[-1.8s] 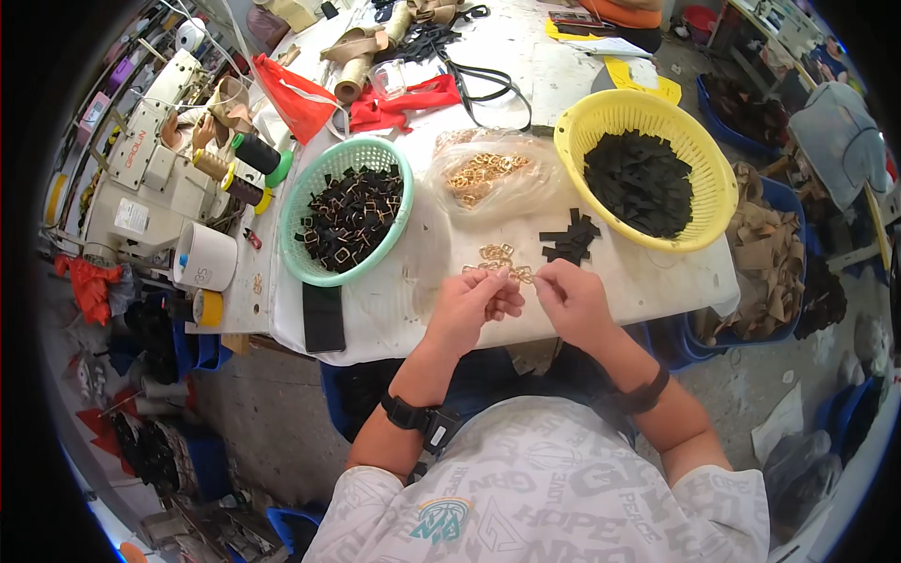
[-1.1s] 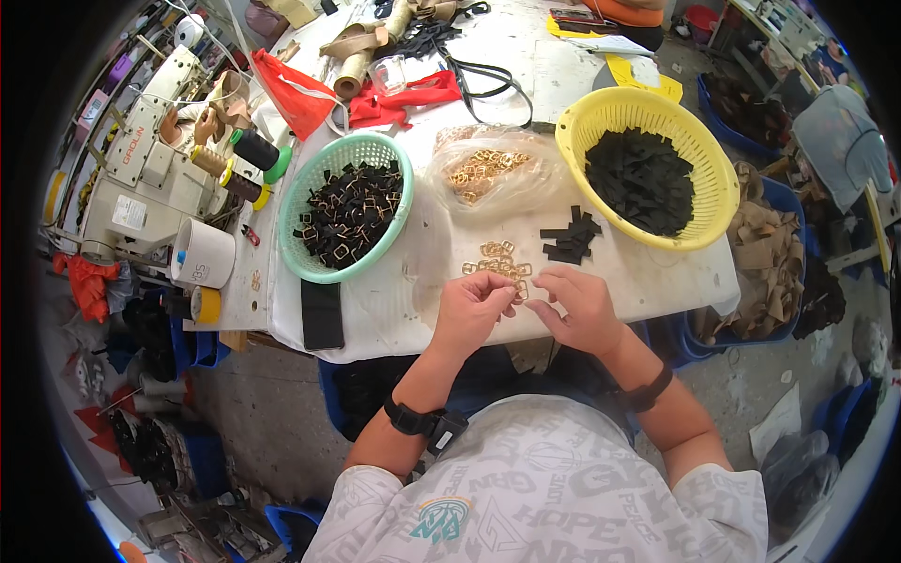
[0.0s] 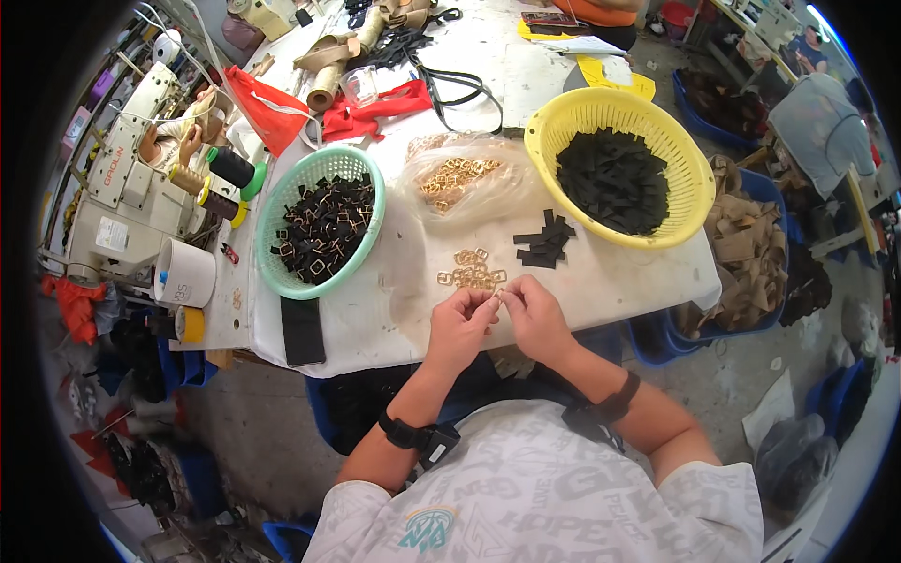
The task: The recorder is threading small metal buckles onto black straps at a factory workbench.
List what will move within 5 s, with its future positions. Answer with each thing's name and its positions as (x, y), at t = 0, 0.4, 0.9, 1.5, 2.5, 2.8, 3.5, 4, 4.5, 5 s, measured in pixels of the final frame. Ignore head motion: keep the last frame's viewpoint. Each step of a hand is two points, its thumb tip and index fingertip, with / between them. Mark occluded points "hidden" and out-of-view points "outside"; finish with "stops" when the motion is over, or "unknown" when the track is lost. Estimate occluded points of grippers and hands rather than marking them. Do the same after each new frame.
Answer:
short black strap: hidden hidden (547, 247) (503, 284) (503, 297) (500, 296) (512, 300) (509, 304) (501, 299) (502, 297)
right hand: (505, 298)/(510, 297) (543, 252)/(543, 243) (544, 247)/(545, 245) (511, 288)/(515, 290) (508, 295)/(512, 296) (506, 298)/(507, 293) (509, 309)/(505, 294) (507, 312)/(501, 299) (510, 305)/(507, 294) (510, 299)/(505, 306)

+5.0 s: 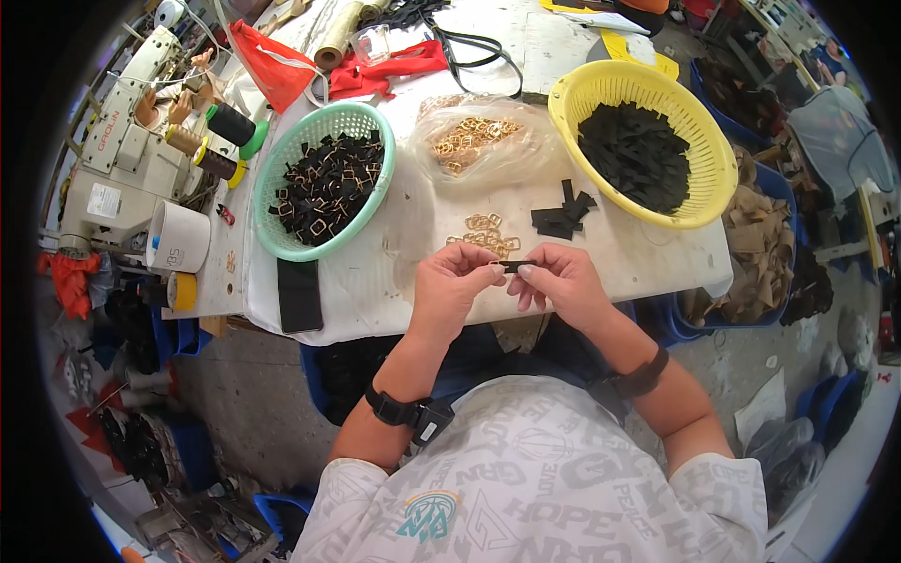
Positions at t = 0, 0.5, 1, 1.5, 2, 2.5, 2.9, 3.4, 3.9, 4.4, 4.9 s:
left hand: (497, 268)/(493, 259) (497, 267)/(493, 257) (497, 268)/(493, 258) (499, 266)/(496, 257) (500, 262)/(502, 255) (496, 268)/(496, 260) (499, 268)/(498, 266) (494, 264)/(496, 254) (501, 277)/(509, 263) (496, 279)/(501, 272) (500, 284)/(501, 282)
right hand: (525, 268)/(519, 275) (525, 270)/(516, 274) (539, 280)/(528, 276) (527, 263)/(520, 263) (519, 262)/(515, 263) (526, 254)/(521, 257) (524, 265)/(521, 267) (526, 260)/(522, 262) (522, 266)/(518, 269) (520, 270)/(520, 270) (523, 283)/(525, 276)

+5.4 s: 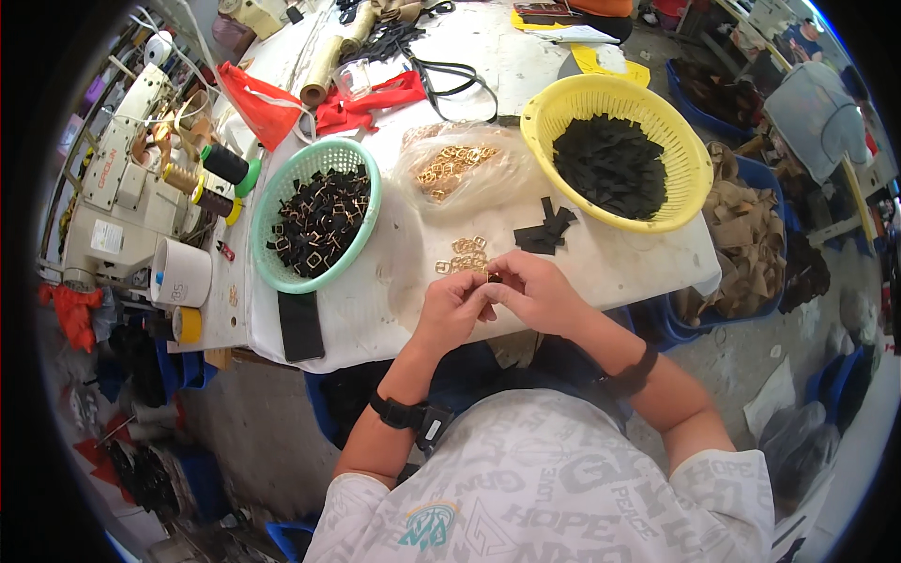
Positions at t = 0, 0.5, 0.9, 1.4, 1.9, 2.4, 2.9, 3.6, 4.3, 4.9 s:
small gold metal buckle: (491, 277) (499, 287) (504, 291) (510, 296) (504, 292) (512, 298) (510, 293) (498, 286) stops
short black strap: (496, 279) (503, 288) (507, 293) (511, 300) (506, 296) (514, 301) (514, 295) (502, 286) stops
left hand: (492, 285)/(496, 290) (496, 292)/(500, 294) (496, 298)/(502, 298) (498, 303)/(507, 300) (497, 302)/(501, 301) (497, 304)/(504, 309) (499, 301)/(502, 306) (498, 291)/(499, 300) stops
right hand: (493, 290)/(495, 275) (495, 300)/(495, 286) (495, 303)/(501, 290) (501, 306)/(509, 292) (497, 306)/(498, 289) (501, 304)/(511, 294) (502, 301)/(508, 290) (510, 282)/(505, 286) stops

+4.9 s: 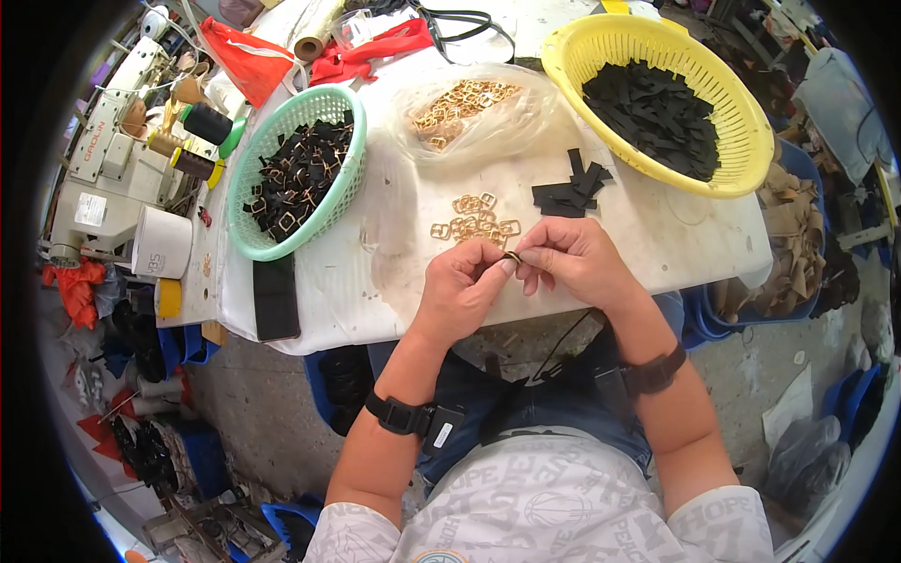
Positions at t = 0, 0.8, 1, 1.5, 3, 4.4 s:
short black strap: (512, 259) (512, 255) (512, 252) (514, 251) (528, 246) hidden
left hand: (508, 263)/(508, 269) (506, 265)/(504, 266) (507, 264)/(505, 266) (508, 261)/(507, 268) (516, 258)/(514, 255) (403, 262)/(405, 259)
right hand: (528, 253)/(520, 255) (522, 243)/(520, 252) (524, 242)/(520, 250) (522, 249)/(519, 247) (536, 239)/(538, 244) (545, 226)/(552, 246)

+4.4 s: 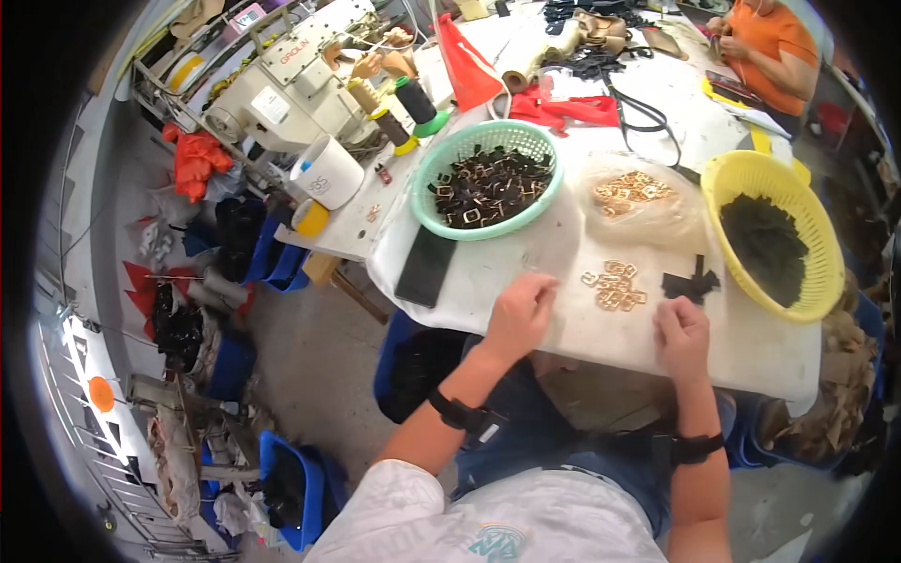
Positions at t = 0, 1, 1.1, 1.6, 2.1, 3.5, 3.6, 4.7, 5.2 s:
small gold metal buckle: (588, 279) (588, 279) (588, 279) (588, 279) (588, 279) (588, 279) (588, 279) (616, 286) (628, 295)
left hand: (549, 291)/(550, 289) (452, 286)/(436, 268) (451, 286)/(435, 268) (535, 283)/(527, 269) (587, 258)/(590, 260) (575, 250)/(582, 257) (573, 249)/(580, 256) (608, 284)/(610, 276) (621, 298)/(624, 286)
right hand: (659, 304)/(658, 321) (660, 300)/(658, 317) (661, 299)/(658, 317) (664, 298)/(661, 315) (673, 297)/(669, 310) (700, 301)/(698, 293) (701, 300)/(700, 292) (665, 300)/(672, 291) (632, 317)/(643, 294)

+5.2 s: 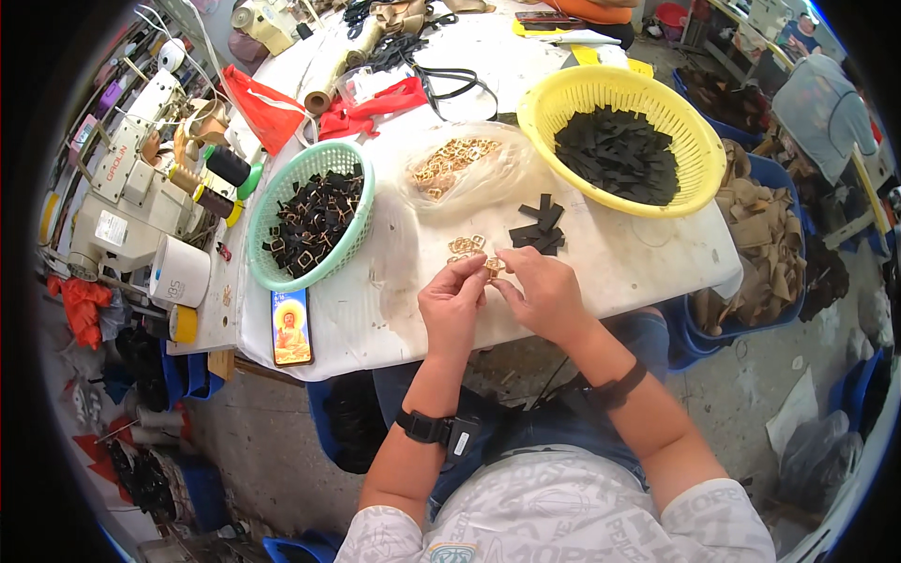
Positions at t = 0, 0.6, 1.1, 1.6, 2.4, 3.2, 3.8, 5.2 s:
small gold metal buckle: (490, 265) (470, 270) (455, 262) (457, 259) (435, 252) (461, 254) (466, 249) (494, 263)
short black strap: hidden hidden hidden hidden hidden (541, 214) (509, 249) (509, 264)
left hand: (485, 271)/(483, 257) (457, 270)/(461, 267) (442, 263)/(445, 255) (450, 265)/(452, 259) (429, 253)/(431, 250) (457, 254)/(462, 249) (464, 253)/(467, 247) (489, 266)/(493, 256)
right hand: (503, 284)/(503, 258) (517, 273)/(509, 271) (513, 280)/(508, 277) (498, 279)/(501, 273) (561, 243)/(558, 229) (558, 220)/(552, 217) (519, 256)/(514, 247) (507, 266)/(509, 263)

